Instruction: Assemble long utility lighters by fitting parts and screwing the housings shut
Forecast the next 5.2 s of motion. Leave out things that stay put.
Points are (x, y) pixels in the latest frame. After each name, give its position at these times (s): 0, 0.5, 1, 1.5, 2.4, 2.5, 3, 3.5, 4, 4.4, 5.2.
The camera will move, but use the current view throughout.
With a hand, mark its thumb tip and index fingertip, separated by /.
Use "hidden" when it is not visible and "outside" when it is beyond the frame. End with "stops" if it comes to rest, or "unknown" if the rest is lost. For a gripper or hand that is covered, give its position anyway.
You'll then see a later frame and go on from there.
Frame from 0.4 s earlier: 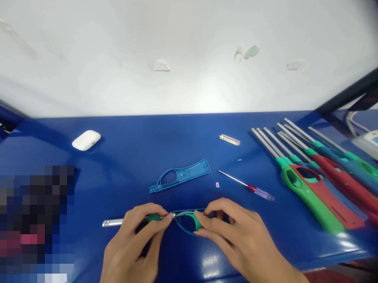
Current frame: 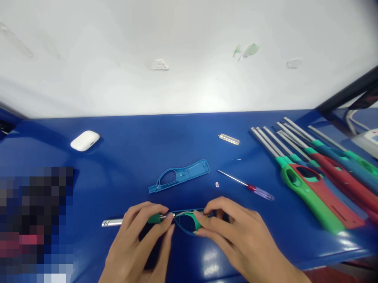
left hand: (164, 224)/(176, 220) (185, 223)/(200, 213) (190, 220)/(199, 214) (190, 221)/(199, 217) (190, 222)/(198, 216) (191, 223)/(197, 217) (192, 225)/(198, 217) (188, 226)/(202, 220) (189, 236)/(201, 218) (183, 232)/(191, 210) (175, 226)/(193, 219)
right hand: (201, 225)/(197, 222) (201, 229)/(197, 217) (225, 221)/(212, 224) (227, 216)/(212, 224) (218, 222)/(212, 222) (216, 221)/(212, 225) (216, 221)/(210, 224) (225, 231)/(210, 219) (221, 228)/(210, 222) (228, 228)/(202, 225) (226, 229)/(198, 223)

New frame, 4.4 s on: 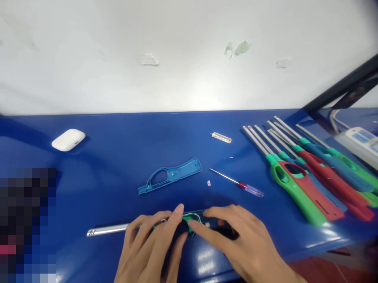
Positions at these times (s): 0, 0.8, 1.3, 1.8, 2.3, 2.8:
left hand: (174, 233)/(182, 210) (165, 228)/(184, 219) (170, 227)/(184, 220) (172, 227)/(184, 219) (171, 226)/(183, 218) (171, 225)/(182, 214)
right hand: (219, 227)/(193, 225) (217, 227)/(189, 223) (214, 227)/(188, 223) (208, 240)/(191, 224) (237, 156)/(232, 150) (226, 145)/(223, 137)

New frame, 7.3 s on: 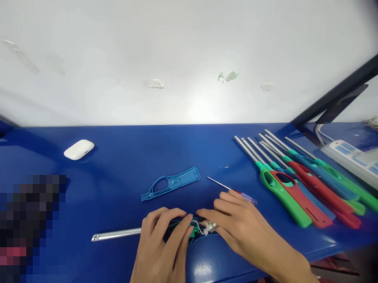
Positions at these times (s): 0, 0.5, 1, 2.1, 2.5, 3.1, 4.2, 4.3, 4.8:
small clear fuel tank: (211, 227) (205, 233) (199, 238) (210, 217) (212, 211) (210, 211) (204, 216) (205, 215) (207, 217)
tiny pink lever: (206, 230) (202, 237) hidden (204, 224) (202, 216) (199, 215) hidden hidden hidden
left hand: (178, 226)/(191, 217) (182, 224)/(194, 217) (180, 223)/(192, 218) (184, 217)/(192, 217) (181, 218)/(194, 206) (185, 219)/(195, 214) (180, 222)/(195, 215) (182, 222)/(195, 214) (185, 240)/(190, 219)
right hand: (211, 215)/(197, 215) (206, 216)/(201, 219) (200, 224)/(199, 226) (202, 221)/(196, 209) (207, 215)/(207, 215) (206, 214)/(205, 216) (204, 220)/(200, 219) (204, 219)/(200, 217) (207, 224)/(199, 213)

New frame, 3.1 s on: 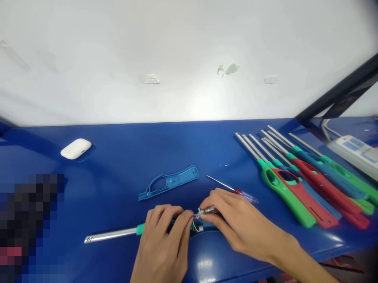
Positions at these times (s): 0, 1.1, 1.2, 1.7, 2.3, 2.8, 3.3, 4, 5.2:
blue lighter body with metal nozzle: (165, 226) (165, 230) (165, 229) (165, 230) (164, 231) (164, 231) (164, 232) (163, 231) (161, 237)
blue housing cover half: (169, 182) (169, 182) (169, 182) (169, 182) (169, 182) (169, 182) (169, 182) (169, 182) (193, 231)
small clear fuel tank: (209, 211) (203, 216) (203, 215) (205, 218) (208, 218) (208, 218) (209, 218) (209, 217) hidden
left hand: (183, 219)/(193, 214) (178, 223)/(193, 215) (180, 222)/(193, 214) (183, 240)/(189, 218) (185, 236)/(190, 223) (186, 238)/(192, 225) (184, 238)/(194, 223) (183, 240)/(193, 224) (150, 238)/(168, 218)
right hand: (205, 214)/(203, 216) (202, 221)/(198, 219) (201, 220)/(199, 216) (205, 224)/(198, 213) (213, 220)/(199, 215) (212, 218)/(196, 214) (215, 218)/(197, 213) (200, 183)/(179, 172) (218, 233)/(203, 209)

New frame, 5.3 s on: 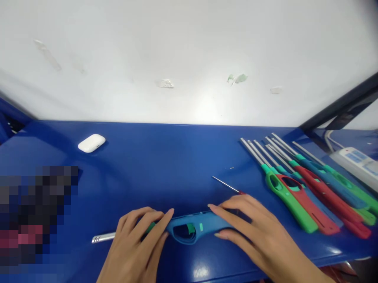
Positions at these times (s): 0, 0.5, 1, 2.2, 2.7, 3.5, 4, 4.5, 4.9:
blue lighter body with metal nozzle: (169, 230) (170, 228) (168, 226) (168, 229) (172, 234) (173, 237) (169, 228) (168, 224) (166, 224)
blue housing cover half: (200, 225) (199, 224) (197, 222) (198, 226) (207, 233) (207, 237) (204, 232) (198, 226) (197, 226)
screwdriver with red and purple handle: (239, 192) (239, 192) (239, 192) (239, 192) (239, 192) (239, 192) (239, 192) (240, 192) (257, 168)
left hand: (162, 229)/(175, 211) (162, 227)/(173, 215) (156, 228)/(171, 216) (154, 231)/(160, 228) (146, 241)/(170, 233) (176, 245)/(183, 218) (171, 233)/(185, 224) (181, 229)/(186, 205) (181, 230)/(185, 207)
right hand: (225, 231)/(210, 208) (219, 230)/(208, 208) (217, 228)/(206, 207) (216, 228)/(208, 210) (223, 238)/(212, 217) (221, 238)/(209, 226) (220, 237)/(208, 231) (242, 193)/(240, 192) (245, 173)/(245, 167)

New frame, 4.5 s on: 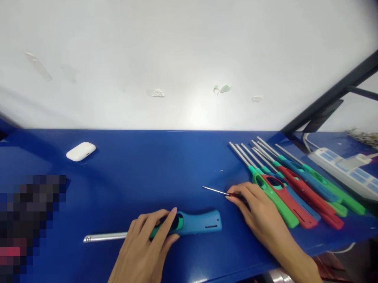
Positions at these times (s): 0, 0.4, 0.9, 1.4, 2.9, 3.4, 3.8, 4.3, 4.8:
screwdriver with red and purple handle: (229, 194) (244, 170) (234, 171) (227, 214) (223, 212) (221, 213) (218, 212) (217, 212) (217, 208)
tiny silver screw: (221, 171) (221, 171) (222, 172) hidden (211, 211) (213, 213) hidden hidden hidden
right hand: (231, 194)/(230, 194) (233, 175)/(233, 169) (224, 171)/(224, 176) (218, 209)/(216, 204) (217, 211)/(212, 214) (217, 212)/(215, 216) (214, 213)/(215, 220) (209, 214)/(211, 221) (209, 211)/(211, 216)

